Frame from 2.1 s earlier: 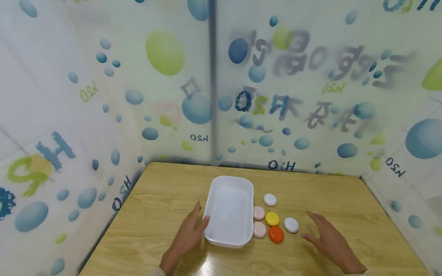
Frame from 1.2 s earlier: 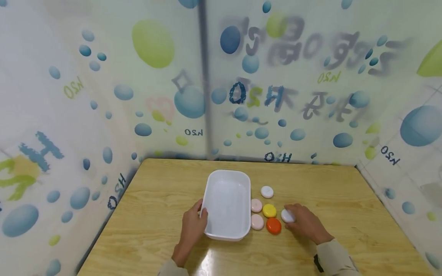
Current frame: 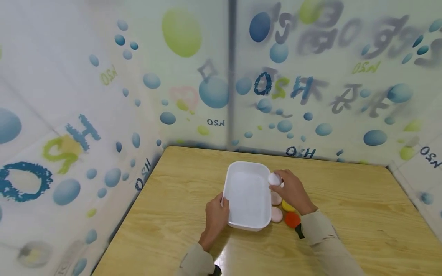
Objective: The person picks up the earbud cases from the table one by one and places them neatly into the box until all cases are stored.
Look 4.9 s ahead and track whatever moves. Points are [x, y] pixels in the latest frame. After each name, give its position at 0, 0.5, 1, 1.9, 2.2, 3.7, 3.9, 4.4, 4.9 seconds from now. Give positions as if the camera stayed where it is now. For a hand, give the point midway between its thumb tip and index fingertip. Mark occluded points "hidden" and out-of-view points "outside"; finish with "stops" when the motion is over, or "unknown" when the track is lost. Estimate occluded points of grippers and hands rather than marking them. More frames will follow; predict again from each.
white round earbud case: [275, 179] [256, 176] [248, 178] [246, 184] stops
white round earbud case: [288, 186] [288, 186] [288, 186] [288, 186] [288, 186] [287, 185] [287, 184] [287, 184] [282, 176]
right hand: [268, 180] [249, 177] [243, 179] [244, 178] [253, 172] [284, 185] [283, 185] [282, 184] [278, 176]

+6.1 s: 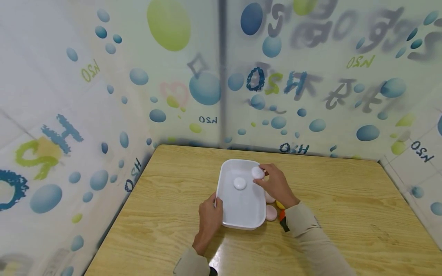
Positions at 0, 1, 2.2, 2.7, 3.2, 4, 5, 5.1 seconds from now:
white round earbud case: [258, 172] [244, 183] [239, 188] [236, 195] stops
right hand: [253, 174] [239, 185] [235, 190] [239, 183] [261, 180] [270, 193] [263, 196] [263, 196]

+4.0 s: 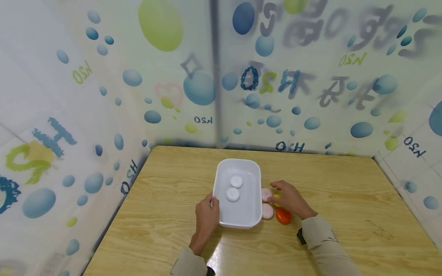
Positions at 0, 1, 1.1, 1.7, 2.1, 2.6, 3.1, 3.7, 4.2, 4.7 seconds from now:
pink round earbud case: [266, 195] [266, 193] [266, 193] [267, 193] [267, 186] [267, 180] [259, 182] [249, 186] [241, 192] [237, 197]
right hand: [266, 192] [259, 194] [259, 195] [258, 195] [261, 187] [262, 180] [253, 182] [244, 188] [236, 193] [231, 198]

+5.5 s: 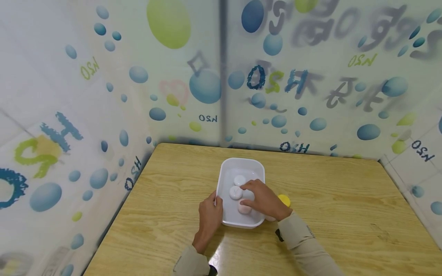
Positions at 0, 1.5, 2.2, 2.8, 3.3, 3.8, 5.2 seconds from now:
pink round earbud case: hidden [271, 212] [271, 213] [274, 200] [274, 186] [261, 183] [248, 187]
right hand: [237, 196] [264, 211] [263, 215] [268, 201] [269, 188] [256, 184] [244, 188]

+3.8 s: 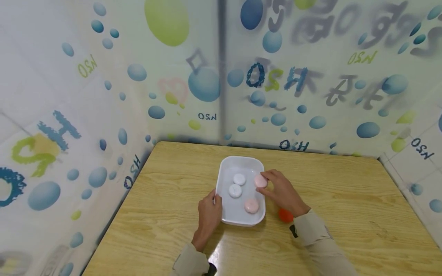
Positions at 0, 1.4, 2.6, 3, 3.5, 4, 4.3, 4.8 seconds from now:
pink round earbud case: [260, 181] [247, 186] [252, 191] stops
right hand: [255, 182] [243, 187] [250, 183] [263, 184] [277, 194] [277, 199] [276, 198] [275, 196]

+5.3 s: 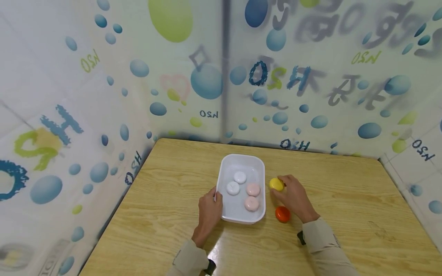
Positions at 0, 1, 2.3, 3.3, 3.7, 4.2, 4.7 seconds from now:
yellow round earbud case: [276, 184] [256, 177] [243, 186] [238, 193] [236, 200] stops
right hand: [271, 184] [250, 177] [237, 187] [232, 194] [236, 189] [250, 184] [268, 194]

